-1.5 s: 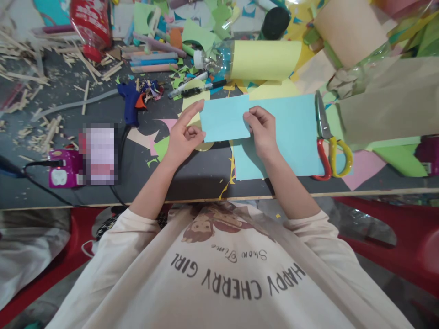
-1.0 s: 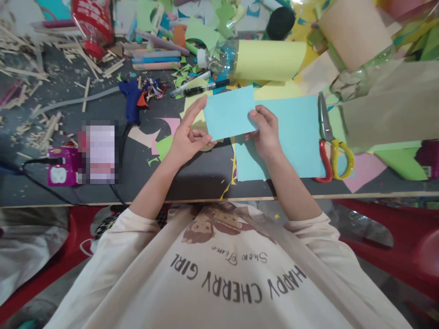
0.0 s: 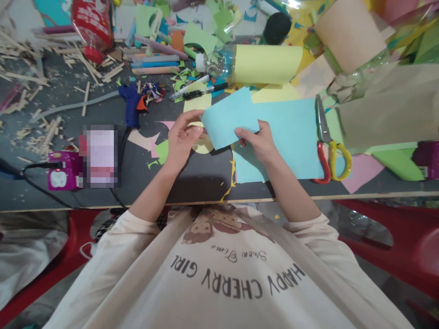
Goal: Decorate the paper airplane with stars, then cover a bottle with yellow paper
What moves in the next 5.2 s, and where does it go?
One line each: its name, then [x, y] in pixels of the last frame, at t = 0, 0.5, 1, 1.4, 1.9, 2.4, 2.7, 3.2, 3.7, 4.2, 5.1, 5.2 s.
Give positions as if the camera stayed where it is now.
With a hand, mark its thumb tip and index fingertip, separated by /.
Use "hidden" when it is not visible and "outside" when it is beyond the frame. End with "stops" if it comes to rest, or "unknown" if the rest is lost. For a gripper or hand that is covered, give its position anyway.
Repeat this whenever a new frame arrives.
small light blue paper piece: [230, 119] [229, 133] [234, 147] [214, 128] [211, 128] [213, 126] [214, 126] [220, 132] [219, 131] [220, 131] [223, 138] [224, 136]
red and yellow handled scissors: [327, 143] [327, 143] [327, 143] [324, 140] [332, 145] [344, 137] [284, 142] [267, 144] [268, 145] [270, 147] [258, 149] [257, 149]
left hand: [201, 129]/[200, 112] [215, 139]/[202, 154] [224, 156]/[231, 151] [209, 138]/[213, 128] [204, 138]/[210, 126] [204, 139]/[209, 127] [205, 140]/[211, 127] [210, 143]/[216, 132] [209, 144]/[217, 132] [210, 145]/[217, 132] [214, 148]/[223, 135] [214, 148]/[223, 135]
right hand: [231, 128]/[245, 136] [240, 123]/[254, 137] [274, 108]/[253, 120] [320, 163]/[326, 148] [325, 155]/[326, 141] [321, 155]/[334, 138] [279, 159]/[282, 148] [267, 161]/[268, 148] [266, 162]/[267, 151] [269, 160]/[269, 152] [255, 166]/[258, 154] [255, 167]/[258, 155]

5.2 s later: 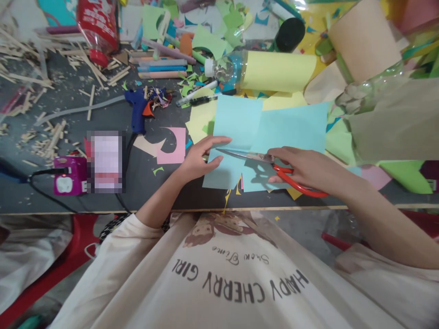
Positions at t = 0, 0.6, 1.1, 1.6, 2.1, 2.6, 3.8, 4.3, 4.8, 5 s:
small light blue paper piece: [232, 143] [232, 145] [232, 147] [224, 172] [222, 170] [232, 177] [228, 138] [221, 133] stops
light blue paper offcut: hidden hidden hidden [235, 124] [228, 117] [201, 139] stops
red and yellow handled scissors: [266, 159] [265, 159] [263, 160] [270, 161] [307, 151] stops
left hand: [222, 156]/[231, 143] [220, 158]/[233, 142] [220, 159]/[234, 143] [218, 158]/[233, 140] [217, 158]/[230, 132] [234, 169]/[242, 139] [223, 127]/[217, 124] [225, 108]/[221, 113] [222, 108]/[224, 110] [223, 109]/[225, 112]
right hand: [263, 177]/[265, 163] [261, 177]/[264, 161] [259, 177]/[262, 163] [266, 176]/[270, 164] [308, 163]/[307, 152] [242, 157]/[241, 161] [232, 118]/[235, 118] [225, 109]/[225, 113] [234, 104]/[224, 112] [230, 107]/[222, 114]

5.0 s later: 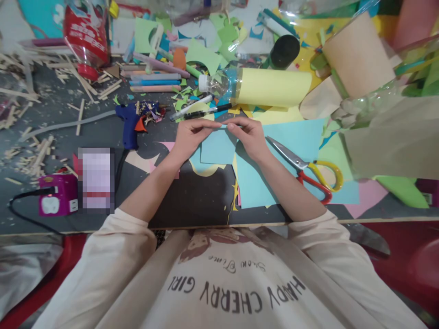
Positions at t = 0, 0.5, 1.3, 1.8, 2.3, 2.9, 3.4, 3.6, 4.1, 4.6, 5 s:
left hand: [219, 127]/[221, 128] [221, 129]/[219, 125] [220, 128]/[220, 128] [218, 125]/[218, 127] [223, 131]/[224, 130] [225, 132]/[222, 132] [220, 130]/[218, 130] [222, 129]/[218, 129] [214, 123]/[215, 120] [215, 124]/[216, 122] [217, 125]/[219, 122]
right hand: [226, 126]/[218, 129] [225, 129]/[221, 127] [228, 126]/[226, 128] [232, 122]/[229, 124] [225, 130]/[223, 133] [220, 133]/[222, 135] [222, 131]/[222, 132] [224, 130]/[222, 130] [234, 122]/[229, 122] [235, 120]/[229, 121] [236, 120]/[229, 125]

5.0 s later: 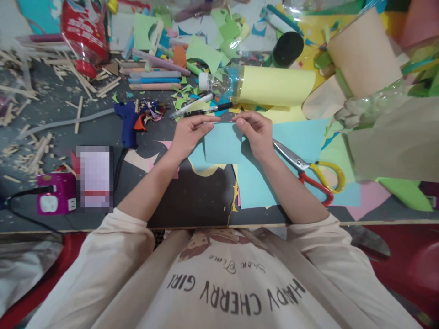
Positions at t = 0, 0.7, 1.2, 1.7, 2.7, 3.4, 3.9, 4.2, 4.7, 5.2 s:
left hand: [217, 124]/[219, 122] [222, 129]/[226, 128] [222, 130]/[225, 127] [220, 131]/[224, 127] [218, 137]/[228, 136] [224, 133]/[221, 131] [219, 131]/[220, 131] [222, 131]/[221, 129] [220, 130]/[219, 132] [220, 126]/[218, 134]
right hand: [237, 119]/[230, 125] [225, 130]/[223, 133] [226, 129]/[224, 131] [226, 128]/[225, 131] [225, 129]/[224, 132] [224, 131]/[223, 131] [222, 130]/[221, 132] [221, 131]/[222, 132] [221, 129]/[222, 132] [223, 129]/[223, 136]

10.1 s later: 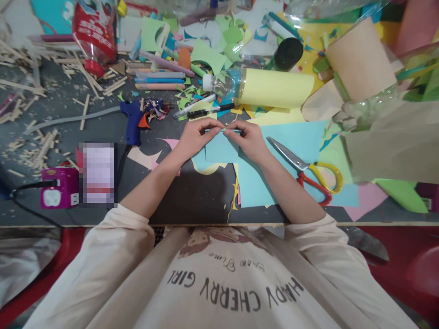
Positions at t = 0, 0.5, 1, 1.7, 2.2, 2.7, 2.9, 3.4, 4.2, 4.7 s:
small light blue paper piece: [222, 146] [222, 145] [222, 146] [219, 143] [220, 143] [221, 143] [221, 142] [221, 141] [222, 142] [223, 136]
left hand: [220, 129]/[224, 131] [221, 130]/[223, 132] [221, 128]/[225, 133] [222, 130]/[225, 132] [220, 126]/[224, 131] [221, 127]/[223, 129] [221, 130]/[222, 127] [210, 119]/[219, 119] [223, 131]/[224, 131] [221, 126]/[221, 127]
right hand: [220, 131]/[222, 136] [227, 126]/[227, 137] [225, 129]/[226, 138] [226, 127]/[229, 139] [223, 129]/[228, 138] [223, 131]/[225, 136] [225, 128]/[228, 138] stops

